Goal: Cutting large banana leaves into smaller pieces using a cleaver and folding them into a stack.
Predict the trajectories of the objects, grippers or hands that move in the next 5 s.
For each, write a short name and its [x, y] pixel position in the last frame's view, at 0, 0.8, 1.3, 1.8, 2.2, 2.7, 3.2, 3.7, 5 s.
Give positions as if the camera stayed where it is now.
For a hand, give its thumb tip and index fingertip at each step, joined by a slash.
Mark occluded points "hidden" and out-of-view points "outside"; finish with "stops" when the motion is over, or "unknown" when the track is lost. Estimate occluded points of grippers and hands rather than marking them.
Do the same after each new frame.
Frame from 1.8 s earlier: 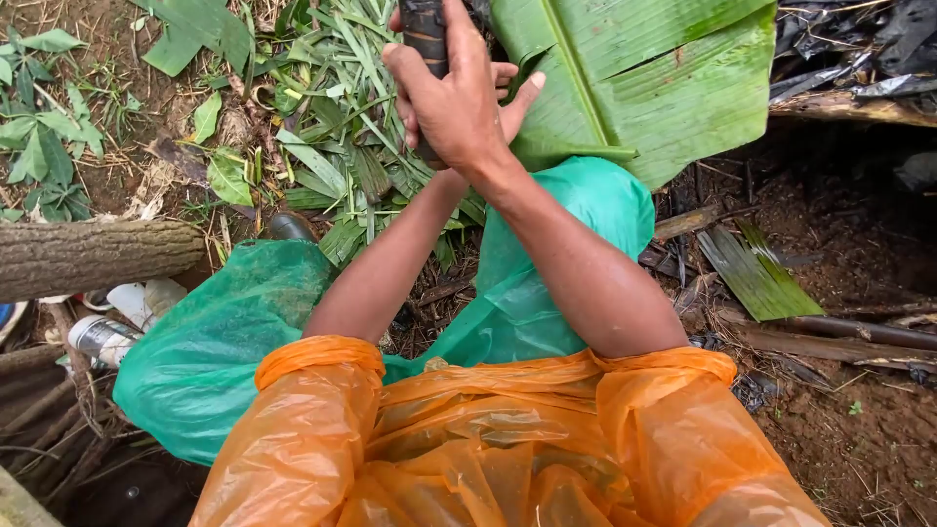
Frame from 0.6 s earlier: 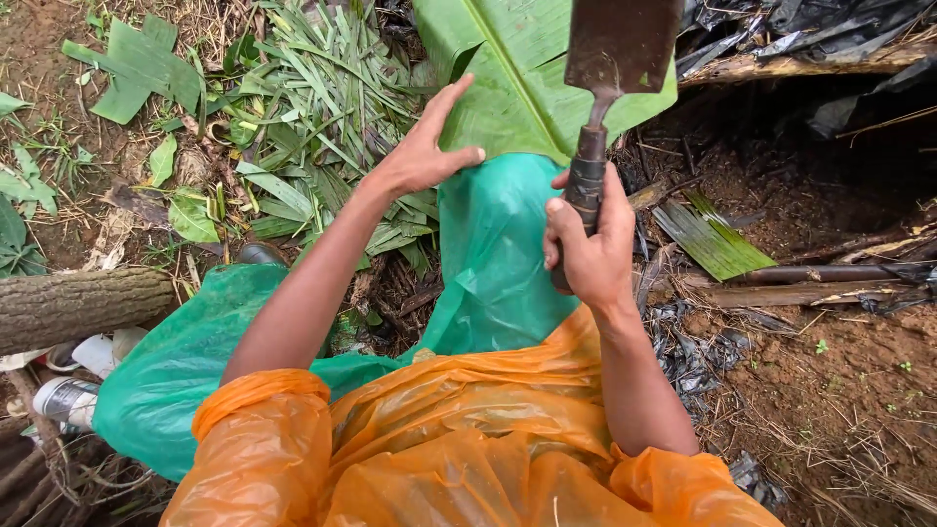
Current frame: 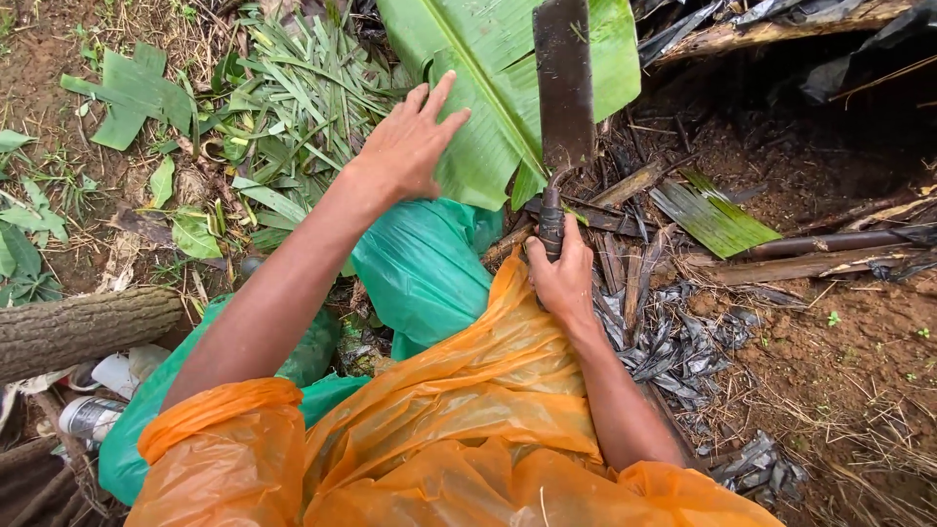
metal cleaver with dark handle: [562, 139] [565, 136] [625, 168] [578, 152] [517, 68] [455, 35] [440, 21] outside outside
large banana leaf: [501, 81] [494, 39] [580, 2] [546, 3] [566, 54] [511, 49] outside stops
cut banana leaf piece: hidden hidden hidden hidden hidden [493, 137] [103, 49] [225, 126] [235, 105]
left hand: [431, 196]/[467, 109] [454, 73]/[467, 88] outside [474, 38]/[494, 30] [473, 111]/[474, 102] [468, 138]/[487, 141] [47, 38]/[41, 76] [196, 125]/[185, 142] [218, 125]/[211, 130]
right hand: [536, 238]/[544, 236] [532, 243]/[541, 241] [463, 222]/[476, 216] [447, 215]/[461, 213] [430, 184]/[435, 174] [411, 154]/[413, 151] [445, 134]/[450, 115] [472, 47]/[481, 24] [307, 85]/[333, 44]

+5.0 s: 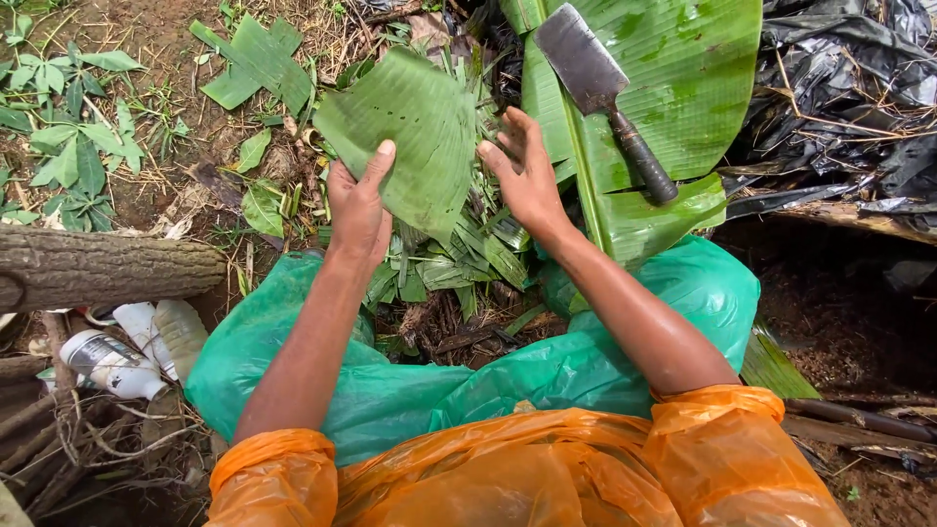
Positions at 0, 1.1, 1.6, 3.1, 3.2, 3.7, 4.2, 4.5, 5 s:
cut banana leaf piece: [406, 139] [451, 185] [445, 188] [417, 167] [381, 137] [460, 102] [444, 116] [442, 118] [277, 73]
thin banana leaf strip: hidden hidden hidden [541, 112] [575, 71] hidden hidden hidden hidden
left hand: [385, 153]/[374, 153] [424, 157]/[369, 155] [476, 210]/[432, 157] [445, 174]/[427, 167] [414, 139]/[393, 136] [495, 109]/[466, 100] [471, 126]/[447, 114] [468, 128]/[446, 112] [310, 69]/[279, 70]
right hand: [482, 147]/[509, 114] [487, 141]/[490, 132] [469, 159]/[471, 151] [571, 90]/[573, 91] [582, 68]/[586, 65] [488, 99]/[494, 99] [476, 120]/[481, 127] [475, 128]/[480, 134] [511, 97]/[517, 102]

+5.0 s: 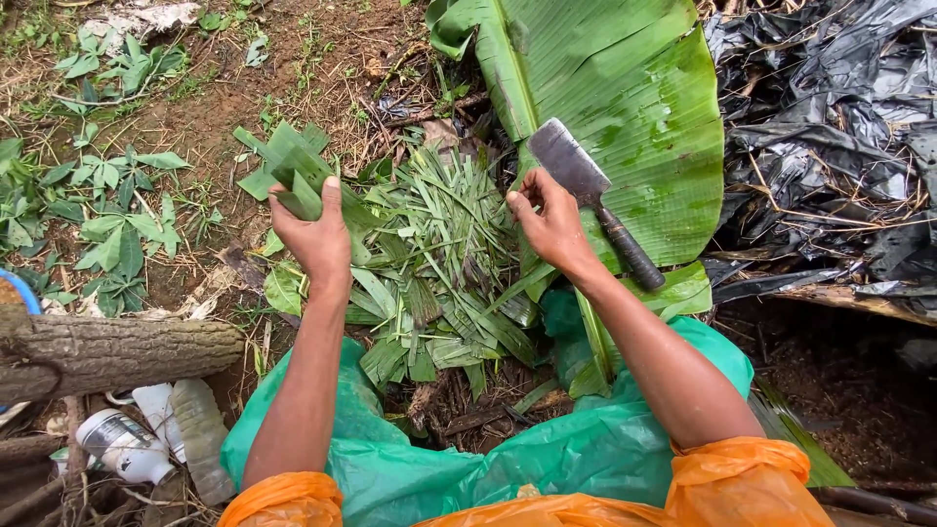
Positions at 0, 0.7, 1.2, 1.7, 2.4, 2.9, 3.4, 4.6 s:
cut banana leaf piece: [310, 186] [414, 218] [408, 213] [440, 231] [445, 230] [387, 208] [445, 235] [440, 233]
left hand: [339, 181]/[313, 183] [432, 222]/[417, 210] [428, 219]/[417, 215] [461, 237]/[448, 231] [472, 235]/[464, 227] [401, 222]/[387, 203] [463, 243]/[451, 228] [449, 235]/[442, 222]
right hand: [514, 197]/[520, 200] [472, 234]/[470, 201] [475, 231]/[473, 206] [468, 237]/[466, 231] [496, 222]/[495, 220] [505, 198]/[502, 162] [469, 237]/[472, 234] [465, 237]/[462, 231]

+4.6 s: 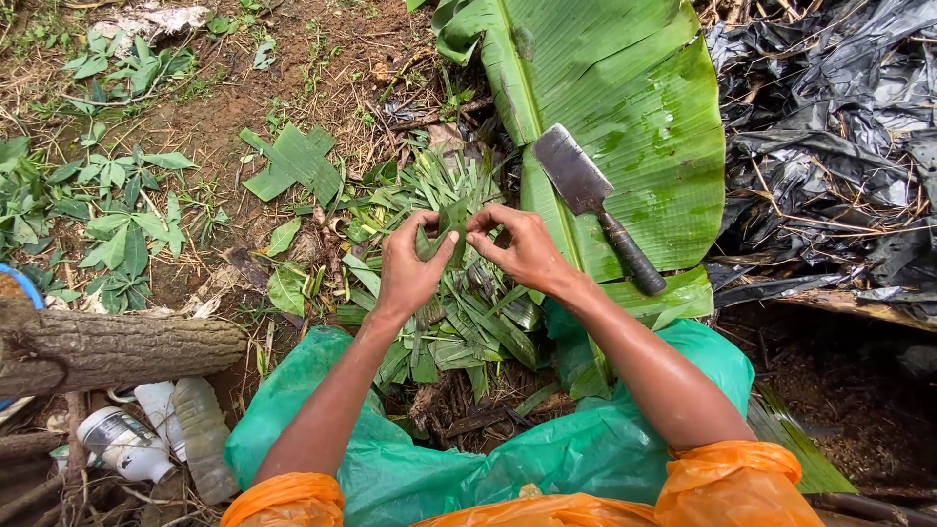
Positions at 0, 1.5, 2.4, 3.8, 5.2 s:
cut banana leaf piece: [445, 233] [440, 240] [408, 228] [436, 242] [435, 237]
left hand: [454, 235]/[447, 222] [459, 247]/[456, 228] [419, 220]/[411, 215] [456, 247]/[443, 241] [459, 236]/[438, 234]
right hand: [469, 237]/[467, 230] [463, 243]/[464, 237] [515, 191]/[516, 153] [458, 247]/[459, 236] [498, 204]/[501, 162]

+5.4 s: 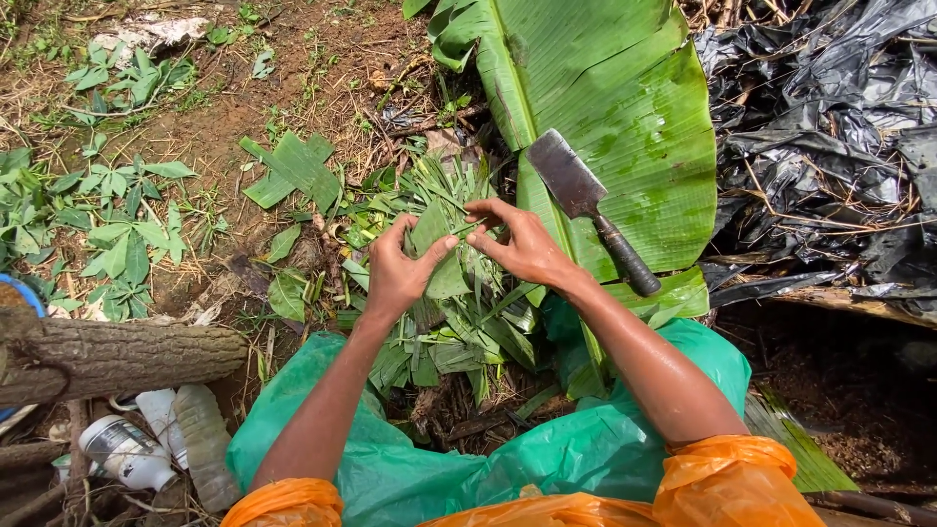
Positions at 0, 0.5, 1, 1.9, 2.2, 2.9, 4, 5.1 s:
left hand: [458, 241]/[434, 242] [479, 257]/[455, 253] [466, 254]/[459, 252] [461, 246]/[446, 247] [472, 256]/[452, 246] [459, 265]/[451, 263] [464, 252]/[458, 246] [449, 248]/[440, 241]
right hand: [468, 240]/[464, 209] [465, 252]/[468, 245] [471, 245]/[479, 245] [467, 249]/[462, 245] [466, 244]/[468, 240] [536, 181]/[540, 179] [470, 243]/[478, 243] [551, 170]/[552, 168]

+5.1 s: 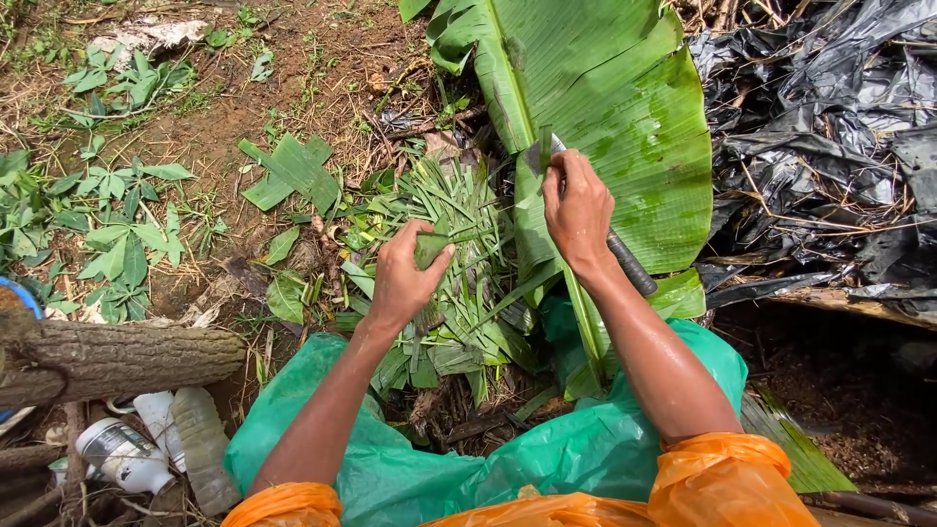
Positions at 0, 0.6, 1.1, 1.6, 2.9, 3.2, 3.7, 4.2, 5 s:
cut banana leaf piece: [432, 249] [375, 224] [433, 240] [439, 244] [441, 240] [420, 228] [428, 229] [442, 239] [443, 243]
left hand: [448, 249]/[440, 242] [396, 210]/[375, 216] [467, 243]/[440, 245] [475, 248]/[451, 250] [463, 257]/[463, 247] [449, 248]/[446, 244] [449, 247]/[449, 240] [459, 264]/[458, 250] [458, 257]/[462, 246]
right hand: [550, 171]/[551, 169] [539, 184]/[540, 178] [460, 250]/[460, 239] [464, 254]/[462, 248] [509, 209]/[513, 205] [530, 186]/[529, 181] [470, 239]/[468, 224] [466, 250]/[467, 246] [532, 187]/[533, 186]

